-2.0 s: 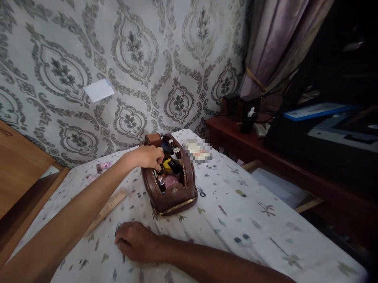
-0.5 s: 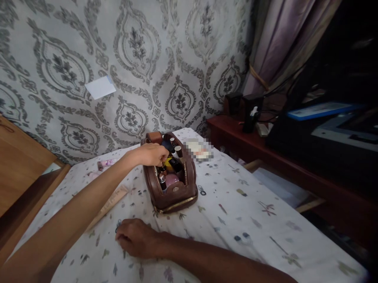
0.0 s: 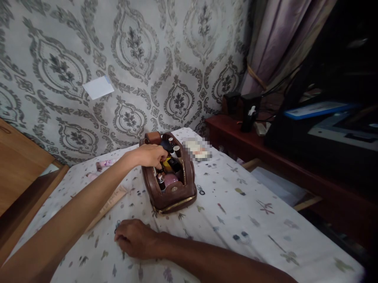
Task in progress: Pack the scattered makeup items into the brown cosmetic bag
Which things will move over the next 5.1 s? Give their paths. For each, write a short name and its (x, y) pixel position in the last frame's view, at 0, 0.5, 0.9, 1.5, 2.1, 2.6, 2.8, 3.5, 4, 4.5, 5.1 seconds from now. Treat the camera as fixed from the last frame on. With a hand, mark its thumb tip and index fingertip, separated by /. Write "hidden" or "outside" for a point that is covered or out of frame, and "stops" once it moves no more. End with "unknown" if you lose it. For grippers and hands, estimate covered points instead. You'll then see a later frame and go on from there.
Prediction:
small cream jar with gold lid: hidden hidden hidden hidden (90, 201) (90, 201) (90, 201) (95, 200) (86, 199) (104, 202) (105, 204)
left hand: (159, 168)/(163, 164) (157, 164)/(160, 163) (164, 165)/(167, 162) (148, 141)/(151, 140) (113, 198)/(118, 199) (102, 201)/(107, 198) (92, 199)/(94, 193) (95, 200)/(97, 197) (89, 199)/(90, 197) (105, 205)/(106, 196) (106, 207)/(109, 195)
right hand: (119, 241)/(115, 246) (119, 242)/(116, 245) (119, 242)/(115, 246) (120, 239)/(118, 247) (118, 244)/(113, 252) (112, 263)/(110, 267) (99, 264)/(97, 267) (101, 256)/(93, 262) (92, 235)/(96, 237) (111, 200)/(106, 209) (110, 201)/(111, 202)

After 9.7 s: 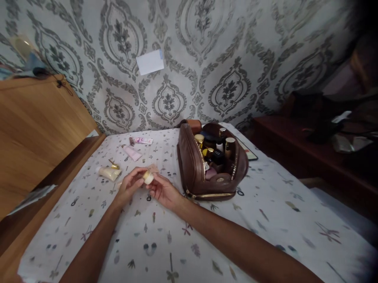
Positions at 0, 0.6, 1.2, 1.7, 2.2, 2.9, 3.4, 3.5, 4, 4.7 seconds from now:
small cream jar with gold lid: (148, 178) (147, 178) (146, 178) (143, 175) (150, 169) (178, 138) (210, 137) (211, 139) (211, 144) (210, 147)
left hand: (144, 178)/(147, 171) (144, 179)/(147, 170) (144, 178)/(147, 172) (141, 177)/(144, 168) (148, 168)/(150, 161) (179, 137)/(180, 130) (215, 136)/(218, 133) (214, 138)/(218, 135) (213, 145)/(218, 137) (211, 146)/(216, 139)

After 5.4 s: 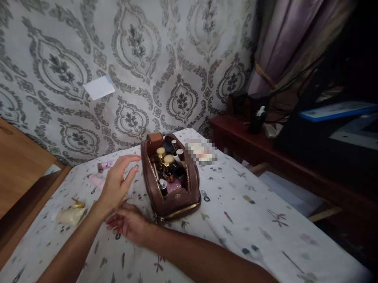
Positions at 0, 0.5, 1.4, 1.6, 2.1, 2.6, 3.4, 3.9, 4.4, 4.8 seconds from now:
peach cosmetic tube: (102, 212) (102, 212) (83, 209) (80, 215) (88, 216) (88, 214) (100, 207) (100, 208) (93, 209) (125, 194)
left hand: (137, 167)/(141, 161) (95, 200)/(100, 197) (97, 208)/(102, 210) (92, 205)/(104, 212) (98, 208)/(107, 209) (100, 208)/(108, 206) (98, 211)/(104, 204) (100, 210)/(105, 203) (95, 207)/(100, 196) (116, 191)/(114, 175)
right hand: (111, 208)/(111, 212) (113, 205)/(112, 216) (111, 209)/(110, 210) (108, 213)/(110, 208) (107, 213)/(109, 208) (108, 213)/(110, 206) (108, 215)/(109, 208) (108, 214)/(110, 209) (107, 210)/(112, 209) (120, 224)/(129, 206)

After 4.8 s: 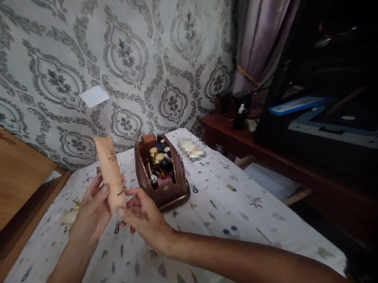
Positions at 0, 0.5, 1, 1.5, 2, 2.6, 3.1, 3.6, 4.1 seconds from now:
peach cosmetic tube: (111, 175) (134, 139) (143, 138) (141, 142) (136, 137) (140, 134) (141, 133) (147, 138) (148, 142)
left hand: (111, 183)/(110, 172) (137, 140)/(135, 142) (137, 138)/(136, 142) (136, 156)/(139, 154) (132, 153)/(134, 151) (139, 150)/(134, 149) (142, 155)/(136, 150) (142, 167)/(147, 161) (138, 168)/(141, 163)
right hand: (115, 210)/(124, 197) (132, 155)/(140, 151) (137, 144)/(140, 142) (135, 145)/(139, 145) (132, 142)/(134, 137) (135, 143)/(139, 142) (134, 144)/(140, 142) (145, 142)/(145, 135) (145, 144)/(143, 140)

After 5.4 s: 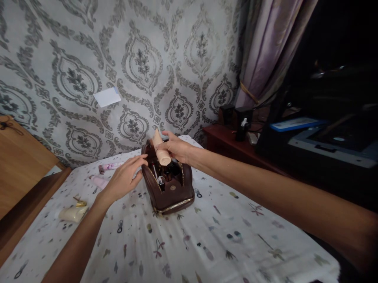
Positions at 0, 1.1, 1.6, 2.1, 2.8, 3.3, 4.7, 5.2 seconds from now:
peach cosmetic tube: (161, 149) (159, 158) (155, 155) (154, 151) (153, 155) (153, 158) hidden hidden
right hand: (157, 149)/(159, 134) (146, 154)/(149, 152) (144, 150)/(146, 149) (146, 145)/(146, 146) (144, 153)/(145, 151) (146, 159)/(146, 154) (156, 173)/(150, 171) unknown

